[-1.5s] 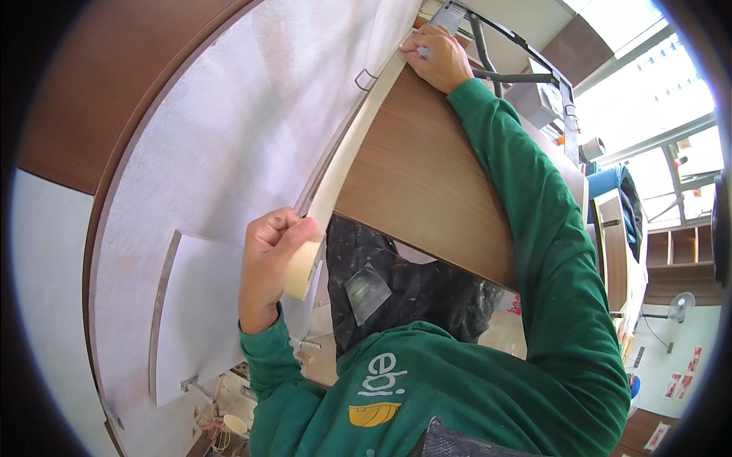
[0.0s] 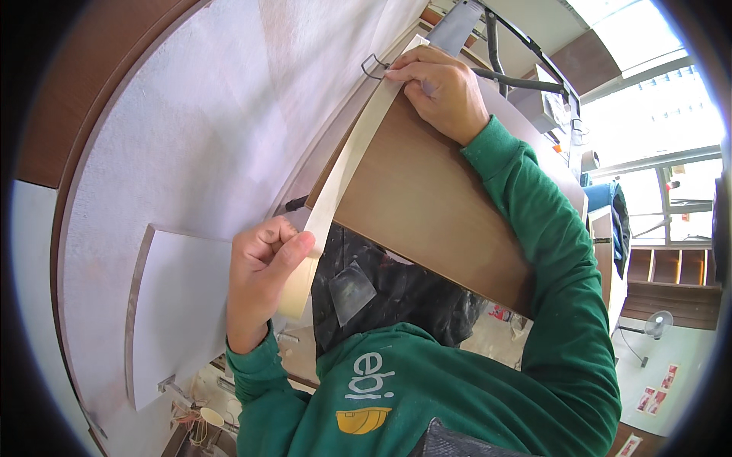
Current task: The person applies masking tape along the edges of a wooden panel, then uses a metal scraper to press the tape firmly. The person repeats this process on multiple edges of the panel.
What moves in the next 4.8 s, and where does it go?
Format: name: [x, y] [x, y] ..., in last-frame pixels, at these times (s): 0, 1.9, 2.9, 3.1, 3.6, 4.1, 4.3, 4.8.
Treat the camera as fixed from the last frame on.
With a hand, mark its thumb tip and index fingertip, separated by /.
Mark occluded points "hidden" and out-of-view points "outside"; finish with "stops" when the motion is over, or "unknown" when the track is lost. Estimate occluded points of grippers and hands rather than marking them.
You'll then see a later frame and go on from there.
masking tape roll: [299, 286] [292, 277] [296, 265] [300, 257] [305, 231] [300, 233] [305, 243] [305, 264]
flat metal scraper: [351, 295] [351, 295] [351, 295] [351, 295] [351, 295] [361, 273] [373, 348] [439, 143]
left hand: [306, 235]/[301, 258] [297, 228]/[290, 252] [307, 213]/[300, 240] [310, 202]/[301, 231] [300, 204]/[298, 205] [295, 191]/[300, 196] [302, 196]/[300, 210] [307, 199]/[303, 208]
right hand: [413, 83]/[393, 72] [411, 83]/[392, 75] [357, 175]/[335, 129] [412, 57]/[416, 32] [428, 384]/[412, 357] [364, 293]/[352, 279] [405, 346]/[400, 338] [476, 129]/[447, 113]

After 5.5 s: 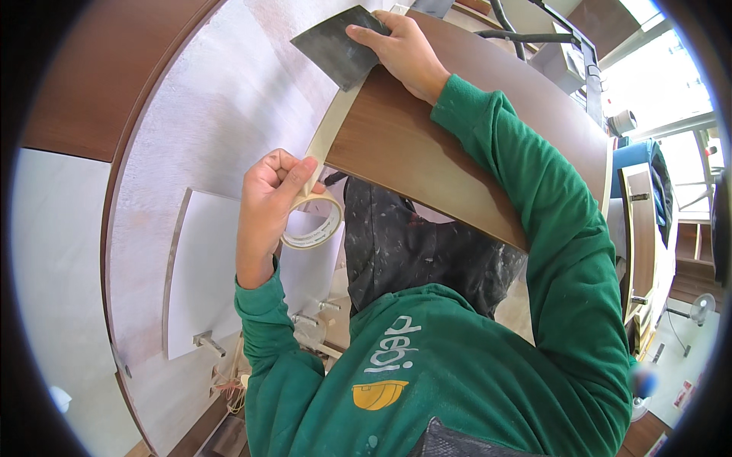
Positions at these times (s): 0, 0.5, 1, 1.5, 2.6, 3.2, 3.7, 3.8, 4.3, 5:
masking tape roll: [311, 222] [312, 218] [320, 221] [318, 223] [322, 218] [322, 218] [321, 211] stops
flat metal scraper: [341, 47] [341, 47] [341, 49] [338, 51] [369, 144] [427, 141] [427, 141] [427, 141] [429, 197] [343, 108]
left hand: [308, 158]/[302, 175] [303, 155]/[297, 175] [308, 160]/[302, 180] [308, 162]/[300, 180] [315, 157]/[318, 170] [312, 159]/[314, 173] [314, 149]/[318, 160] [316, 149]/[319, 159] [315, 146]/[318, 155] [322, 153]/[324, 160]
right hand: [348, 32]/[353, 34] [351, 29]/[356, 28] [354, 27]/[358, 26] [354, 30]/[354, 32] [381, 121]/[368, 112] [362, 112]/[348, 65] [429, 102]/[422, 54] [437, 170]/[425, 96] [438, 223]/[421, 129] [332, 121]/[337, 61]

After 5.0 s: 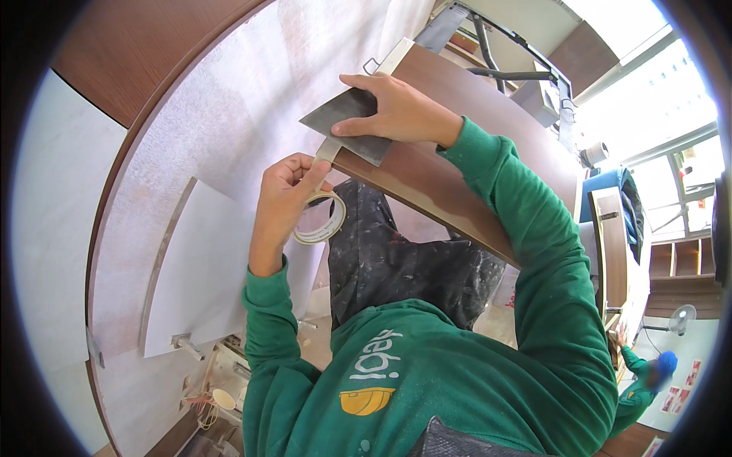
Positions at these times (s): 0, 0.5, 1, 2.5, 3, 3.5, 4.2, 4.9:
masking tape roll: [318, 217] [324, 221] [326, 221] [325, 219] [325, 219] [324, 220] [307, 224] [301, 225]
flat metal scraper: [350, 123] [342, 135] [338, 140] [342, 143] [341, 143] [341, 144] [339, 143] [334, 146]
right hand: [340, 134]/[346, 82] [336, 154]/[343, 89] [336, 154]/[334, 106] [337, 150]/[342, 109] [337, 150]/[342, 111] [335, 149]/[340, 110] [331, 150]/[338, 112] [324, 150]/[331, 113]

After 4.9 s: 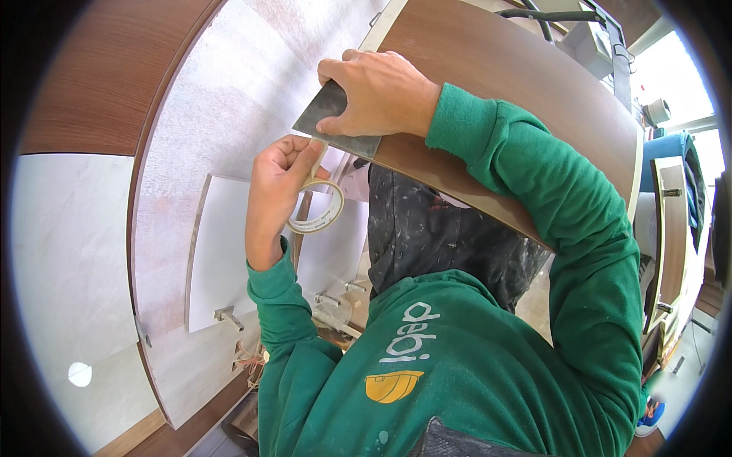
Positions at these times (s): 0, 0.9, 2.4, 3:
masking tape roll: [315, 206] [300, 204] [302, 195] [304, 195]

